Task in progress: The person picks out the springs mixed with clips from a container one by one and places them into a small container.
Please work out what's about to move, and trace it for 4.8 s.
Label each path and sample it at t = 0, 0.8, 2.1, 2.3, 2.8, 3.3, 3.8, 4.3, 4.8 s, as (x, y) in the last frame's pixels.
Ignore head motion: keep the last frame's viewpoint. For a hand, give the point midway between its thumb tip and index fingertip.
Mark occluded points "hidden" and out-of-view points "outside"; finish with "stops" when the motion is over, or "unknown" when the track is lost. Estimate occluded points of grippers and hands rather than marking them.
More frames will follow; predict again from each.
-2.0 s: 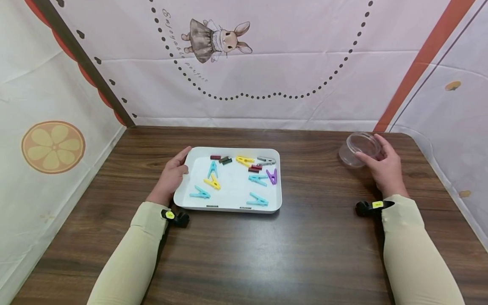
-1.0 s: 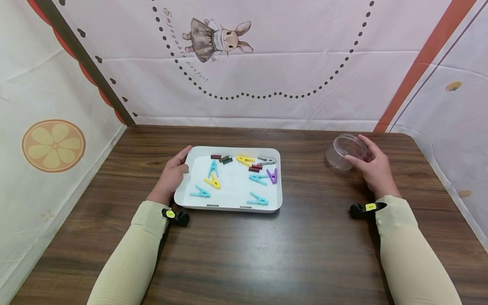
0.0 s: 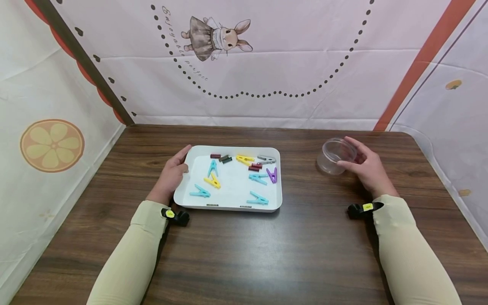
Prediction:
small clear plastic container: (336, 157) (330, 160) (315, 169) (313, 170) (313, 174) (311, 174) stops
right hand: (339, 151) (331, 154) (316, 164) (314, 165) (313, 168) stops

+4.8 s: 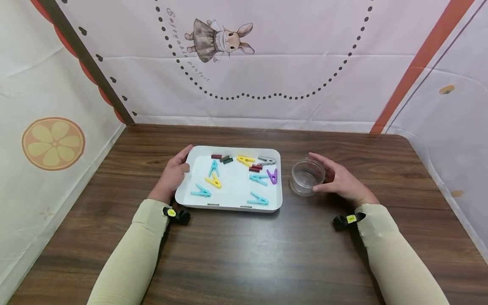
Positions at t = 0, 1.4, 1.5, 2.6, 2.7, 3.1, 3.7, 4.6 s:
left hand: (186, 156) (185, 155) (185, 155) (186, 156) (186, 155) (186, 150) (189, 144) (204, 142)

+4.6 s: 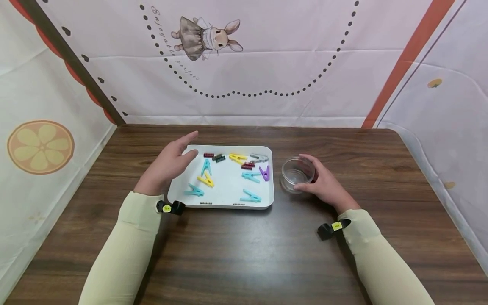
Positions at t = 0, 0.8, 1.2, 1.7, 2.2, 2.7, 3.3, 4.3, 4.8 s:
left hand: (195, 141) (204, 144) (208, 148) (214, 152) (216, 153) (217, 155) (217, 159) (219, 164) (219, 163)

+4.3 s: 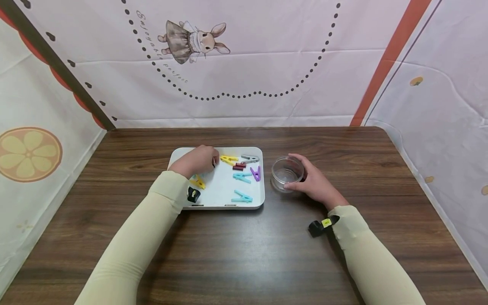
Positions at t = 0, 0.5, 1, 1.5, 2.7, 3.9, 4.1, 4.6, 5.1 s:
dark green spring: (213, 161) (214, 161) (210, 154) (209, 148) (225, 152) (246, 159) (248, 159) (254, 159) (259, 161)
left hand: (210, 166) (210, 165) (209, 159) (209, 152) (225, 155) (245, 162) (247, 162) (253, 162) (259, 164)

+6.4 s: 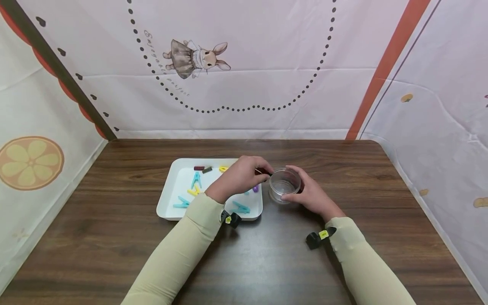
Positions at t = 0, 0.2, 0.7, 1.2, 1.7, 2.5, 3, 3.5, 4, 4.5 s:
dark green spring: (268, 175) (270, 174) (274, 174) hidden hidden hidden (273, 195) stops
left hand: (268, 177) (270, 177) (274, 177) (276, 177) (279, 179) (278, 176) (274, 173) (271, 169) (266, 164) (258, 161)

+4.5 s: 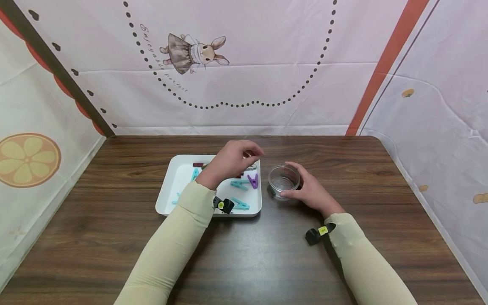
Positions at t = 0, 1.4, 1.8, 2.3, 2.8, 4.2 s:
left hand: (258, 157) (236, 153) (231, 152) (224, 153) (219, 153) (212, 158)

